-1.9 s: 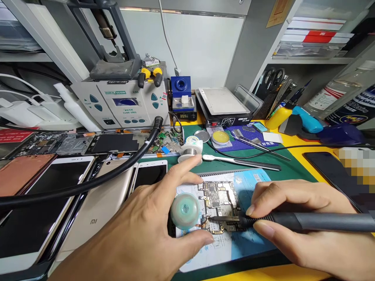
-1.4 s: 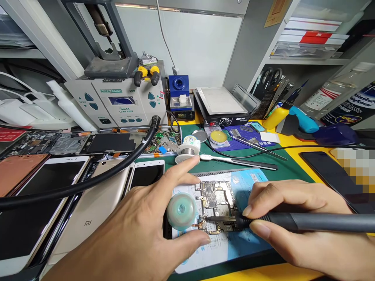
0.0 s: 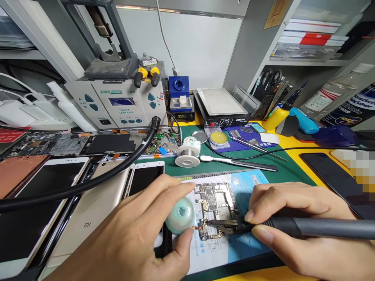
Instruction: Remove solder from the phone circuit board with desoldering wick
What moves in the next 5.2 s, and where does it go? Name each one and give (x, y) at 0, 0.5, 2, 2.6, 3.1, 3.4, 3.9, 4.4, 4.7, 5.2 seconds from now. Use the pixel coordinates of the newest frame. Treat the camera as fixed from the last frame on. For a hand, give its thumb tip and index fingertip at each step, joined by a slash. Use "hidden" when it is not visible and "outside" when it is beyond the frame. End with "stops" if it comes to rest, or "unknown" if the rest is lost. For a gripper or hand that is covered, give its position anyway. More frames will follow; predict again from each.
black soldering iron: (296, 227) (294, 228) (301, 251) (300, 252) (302, 252) (303, 251) (303, 249) (302, 253) stops
teal desoldering wick spool: (180, 215) (181, 216) (182, 229) stops
left hand: (173, 222)/(197, 195) (174, 222)/(198, 195) (191, 231)/(199, 183) (196, 230)/(199, 183) (208, 220)/(202, 176) (195, 231)/(199, 183) (192, 228)/(200, 183) stops
right hand: (251, 220)/(253, 228) (232, 231)/(236, 218) (255, 234)/(259, 245) (256, 237)/(262, 250) (239, 263)/(243, 241) (251, 239)/(261, 252) (256, 235)/(255, 249) (259, 238)/(260, 253) stops

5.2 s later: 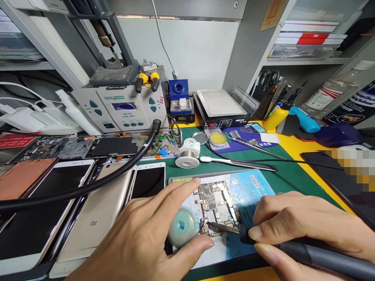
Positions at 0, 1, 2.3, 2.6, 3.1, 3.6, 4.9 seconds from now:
black soldering iron: (294, 249) (294, 253) (289, 258) (286, 258) (286, 257) (288, 257) (294, 235)
left hand: (191, 229)/(196, 183) (192, 229)/(199, 185) (169, 235)/(181, 203) (170, 232)/(182, 204) (181, 231)/(188, 190) (188, 224)/(195, 176) (189, 222)/(195, 174)
right hand: (256, 237)/(257, 250) (260, 239)/(258, 253) (258, 243)/(257, 255) (259, 241)/(254, 254) (259, 242)/(257, 255) (258, 242)/(255, 254) (251, 226)/(258, 238)

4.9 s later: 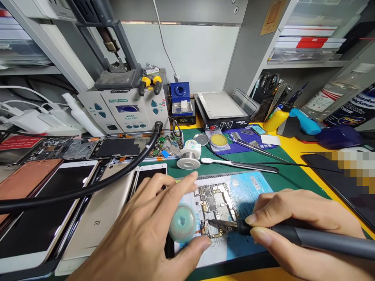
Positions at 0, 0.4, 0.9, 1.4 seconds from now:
black soldering iron: (293, 235) (294, 236) (297, 237) (306, 254)
left hand: (191, 222)/(196, 175) (191, 222)/(194, 178) (191, 223)/(195, 177) (179, 231)/(186, 195)
right hand: (251, 226)/(258, 238) (253, 229)/(257, 239) (254, 227)/(262, 241) (257, 240)/(257, 252)

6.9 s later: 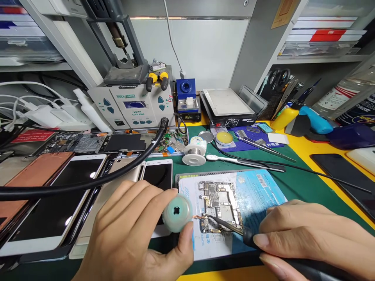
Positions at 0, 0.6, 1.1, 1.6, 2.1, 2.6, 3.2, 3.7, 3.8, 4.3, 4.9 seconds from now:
black soldering iron: hidden (286, 258) (289, 253) (289, 253) (293, 249) (293, 250) (294, 251) (296, 248) (296, 251) stops
teal desoldering wick spool: (178, 213) (178, 213) (178, 212) (181, 212) (181, 210) (184, 211) (181, 210) (178, 208) (180, 209) (182, 213) (186, 222)
left hand: (179, 212)/(183, 201) (182, 213)/(184, 203) (181, 210)/(181, 201) (184, 213)/(184, 204) (184, 210)/(183, 200) (186, 207)/(187, 200) (184, 208)/(185, 199) (183, 208)/(183, 198) (183, 207)/(182, 197) (182, 213)/(184, 199) (185, 218)/(189, 207)

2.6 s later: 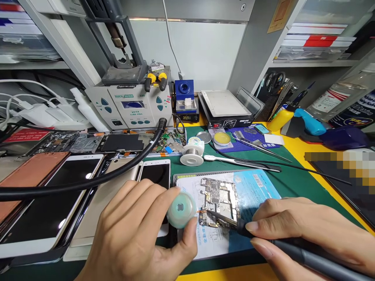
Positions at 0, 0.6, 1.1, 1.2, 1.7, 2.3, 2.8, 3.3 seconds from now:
teal desoldering wick spool: (182, 211) (178, 210) (176, 208) (177, 209) (179, 213) (183, 222) (185, 230) (184, 230)
left hand: (184, 207)/(184, 200) (181, 208)/(182, 198) (180, 208)/(180, 198) (180, 207)/(180, 197) (179, 213)/(182, 199) (183, 218)/(187, 206) (190, 230)/(191, 206) (193, 218)/(201, 181)
right hand: (249, 234)/(251, 240) (251, 230)/(246, 237) (257, 227)/(257, 232) (257, 230)/(255, 235) (251, 230)/(246, 234) (254, 238)/(252, 239) (232, 266)/(237, 240) (247, 241)/(246, 239)

